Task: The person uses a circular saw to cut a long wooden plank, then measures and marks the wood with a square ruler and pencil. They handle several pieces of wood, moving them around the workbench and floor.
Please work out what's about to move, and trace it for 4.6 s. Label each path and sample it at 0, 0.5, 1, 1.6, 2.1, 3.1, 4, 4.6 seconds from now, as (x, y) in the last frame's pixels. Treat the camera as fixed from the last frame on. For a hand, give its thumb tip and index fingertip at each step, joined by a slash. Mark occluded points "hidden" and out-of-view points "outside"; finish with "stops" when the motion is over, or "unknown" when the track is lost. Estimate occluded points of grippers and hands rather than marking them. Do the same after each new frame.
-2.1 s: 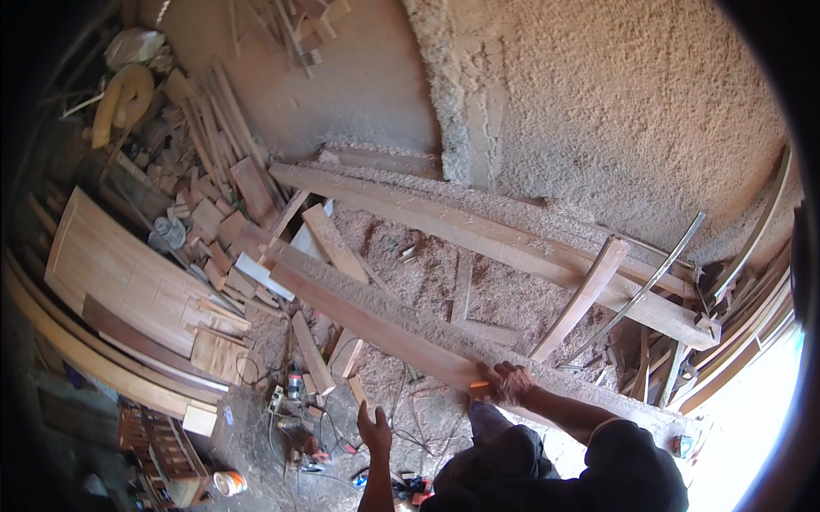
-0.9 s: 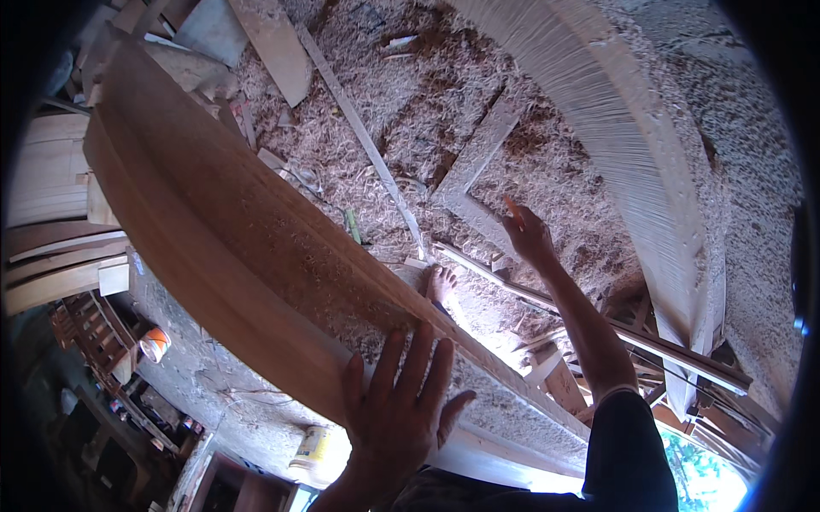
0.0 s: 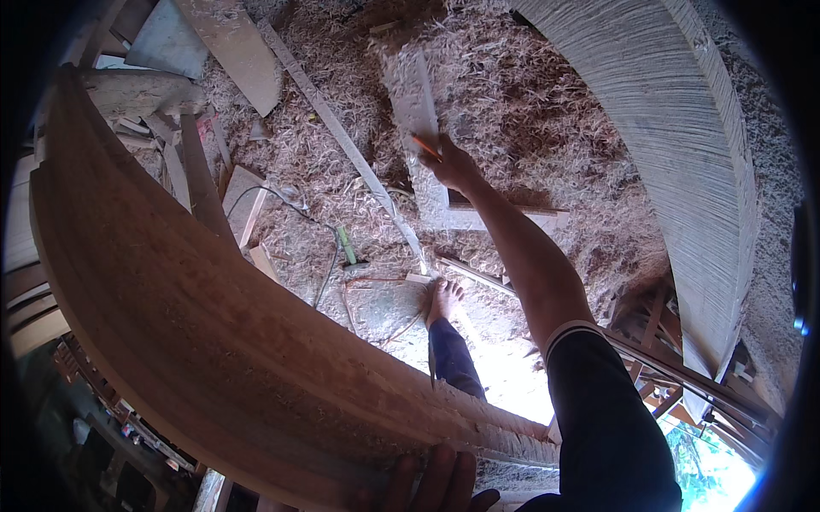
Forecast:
orange pencil: (425, 146) (500, 147) (567, 154) (491, 103) (514, 130) (556, 186) hidden hidden
L-shaped wooden piece: (436, 215) (441, 231) stops
left hand: (487, 492)/(455, 456) (484, 486)/(457, 449) (486, 486)/(460, 451) (480, 482)/(458, 453) (474, 488)/(446, 453) (483, 468)/(459, 436) (441, 332)/(412, 301) (475, 323)/(465, 306)
right hand: (422, 159)/(436, 138) (528, 126)/(517, 110) (575, 162)/(569, 146) (490, 116)/(488, 99) (512, 155)/(508, 149) (551, 207)/(553, 179) (462, 281)/(442, 204) (331, 338)/(324, 213)

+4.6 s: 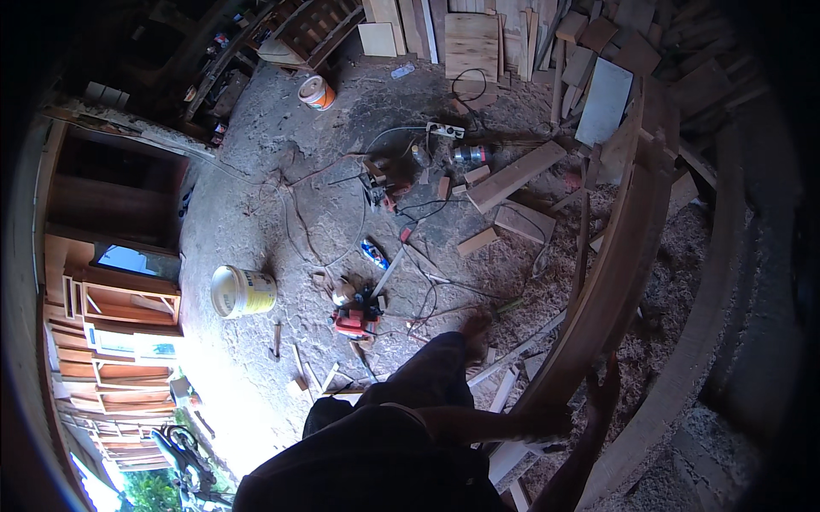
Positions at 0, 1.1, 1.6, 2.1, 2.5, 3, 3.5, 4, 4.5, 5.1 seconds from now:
orange pencil: hidden (596, 402) (606, 398) (618, 383) (611, 374) (613, 371) (552, 349) (471, 319) (431, 461) (389, 499)
steel try square with red handle: (420, 220) (420, 220) (420, 220) hidden hidden hidden (382, 274) (491, 369) (579, 441) outside
left hand: (548, 405)/(550, 398) (387, 276)/(388, 279) (403, 226)/(396, 225) (409, 227)/(411, 225) (402, 233)/(401, 221) (397, 252)/(394, 231) (403, 275)/(403, 263) (444, 274)/(445, 260) (450, 442)/(446, 460) outside
right hand: (588, 367)/(612, 353) (583, 385)/(602, 378) (547, 392)/(564, 385) (609, 376)/(626, 364) (599, 368)/(623, 360) (609, 376)/(623, 359) (619, 373)/(627, 358) (501, 345)/(510, 338) (433, 459)/(442, 476) (398, 502)/(400, 510)

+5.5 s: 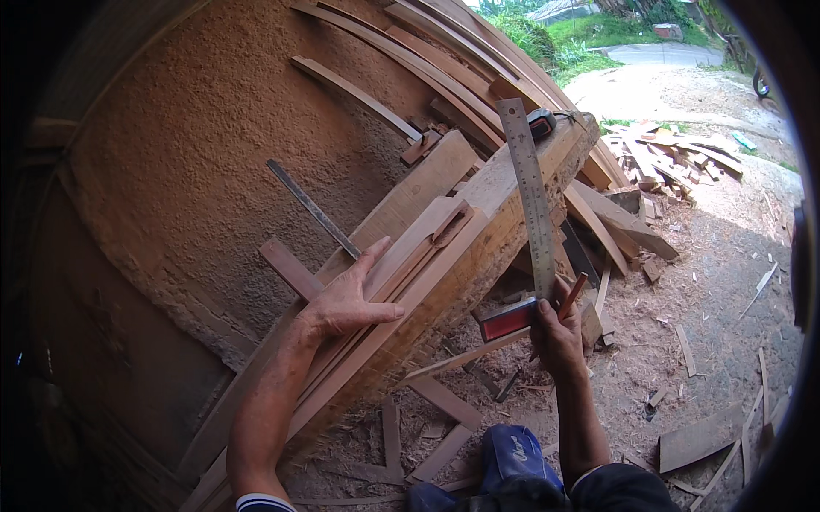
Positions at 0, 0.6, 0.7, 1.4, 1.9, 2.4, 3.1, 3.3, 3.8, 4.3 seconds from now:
orange pencil: (571, 297) (550, 287) (534, 279) (507, 250) (506, 246) (506, 244) (547, 242) (565, 268) (537, 265) (555, 278)
steel try square with red handle: (533, 211) (477, 204) (450, 205) (402, 195) (397, 194) stops
left hand: (398, 316)/(382, 238) (405, 325)/(388, 246) (416, 324)/(394, 240) (449, 324)/(465, 249) (447, 322)/(462, 252) (447, 320)/(463, 252) (445, 319)/(467, 251) (444, 319)/(467, 250) (445, 316)/(463, 250) (439, 310)/(457, 244)
right hand: (542, 300)/(545, 273) (518, 295)/(517, 266) (505, 288)/(502, 258) (471, 262)/(470, 256) (475, 262)/(470, 259) (476, 261)/(469, 260) (527, 237)/(500, 235) (580, 248)/(528, 231) (501, 261)/(502, 248) (523, 265)/(522, 264)

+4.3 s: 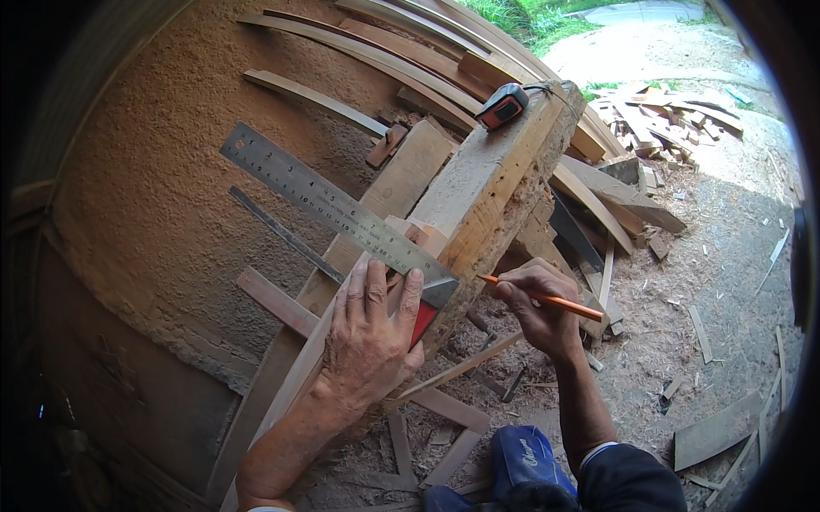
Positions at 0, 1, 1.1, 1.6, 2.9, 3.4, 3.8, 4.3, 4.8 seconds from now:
orange pencil: (541, 297) (504, 264) (506, 268) (480, 308) (463, 318) (464, 317) (461, 317) (511, 324) (484, 330)
steel try square with red handle: (343, 215) (350, 214) (349, 215) (329, 258) (311, 264) (308, 262) (308, 264) (306, 266) (302, 269)
left hand: (411, 340)/(417, 270) (417, 350)/(423, 283) (417, 350)/(424, 284) (420, 393)/(399, 311) (398, 380)/(400, 317) stops
right hand: (500, 285)/(499, 283) (467, 266)/(461, 256) (463, 276)/(457, 265) (447, 325)/(441, 314) (423, 333)/(414, 321) (424, 333)/(413, 320) (423, 333)/(413, 321) (532, 299)/(473, 279) (443, 334)/(443, 319)

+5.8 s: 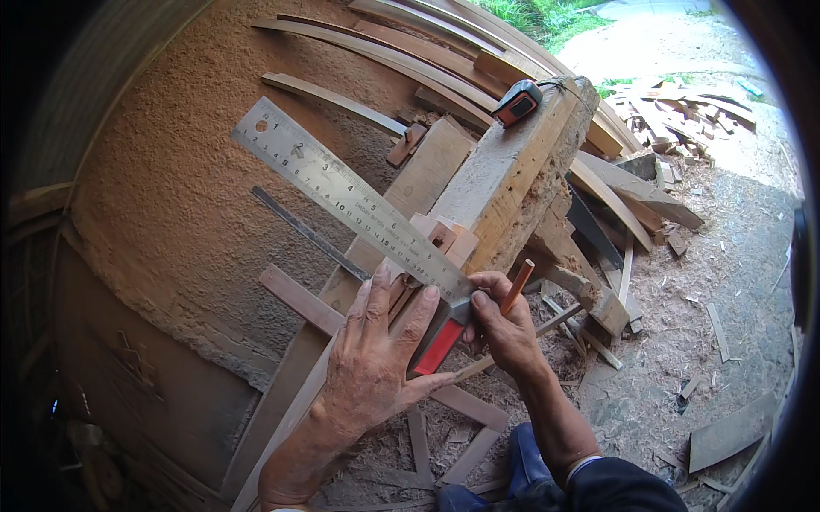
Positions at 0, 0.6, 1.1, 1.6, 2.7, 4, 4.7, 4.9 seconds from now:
orange pencil: (515, 289) (522, 261) (519, 257) (547, 275) (532, 287) (247, 481) (279, 500) (285, 503)
steel try square with red handle: (359, 210) (369, 197) (370, 199) (370, 199) (389, 205) outside outside outside
left hand: (444, 379)/(437, 292) (445, 341)/(451, 262) (440, 334)/(446, 258) (440, 333)/(449, 256) (447, 338)/(447, 269) outside outside outside
right hand: (473, 293)/(462, 285) (482, 267)/(473, 255) (483, 262)/(471, 254) (545, 266)/(518, 247) (495, 283)/(489, 281) (250, 484)/(246, 488) (279, 494)/(269, 495) (286, 496)/(273, 496)

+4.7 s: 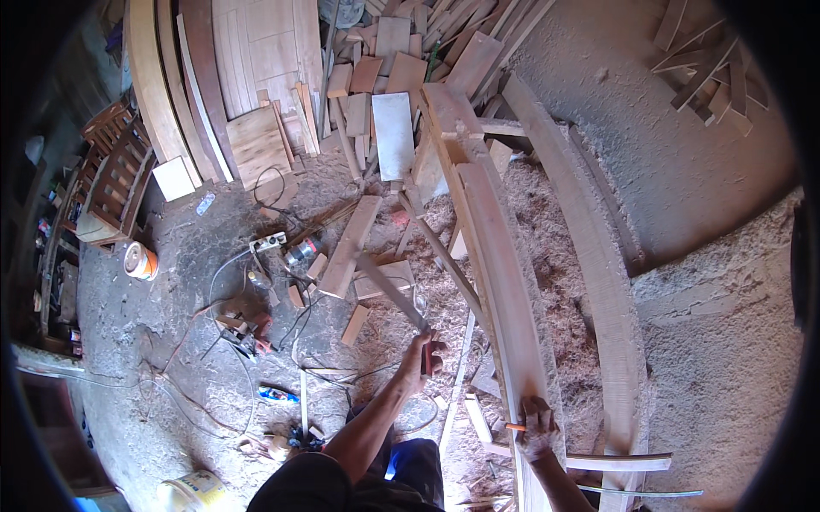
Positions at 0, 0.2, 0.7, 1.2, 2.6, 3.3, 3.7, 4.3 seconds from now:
orange pencil: (515, 428) (510, 422) (536, 309) (506, 193) (506, 194) (503, 191) (509, 154) (542, 155)
steel try square with red handle: (397, 300) (366, 322) (358, 269) (395, 215) (410, 219) (423, 224) (479, 207) (502, 201)
left hand: (433, 336)/(438, 339) (435, 332)/(436, 329) (435, 247)/(438, 248) (462, 206)/(463, 204) (471, 212)/(467, 218) (468, 210)/(462, 209) (457, 240)/(435, 220) (501, 227)/(461, 229)
right hand: (523, 413)/(526, 400) (518, 412)/(523, 397) (530, 308)/(531, 302) (496, 201)/(499, 215) (491, 200)/(495, 213) (492, 196)/(501, 203) (485, 153)/(476, 172) (529, 162)/(522, 165)

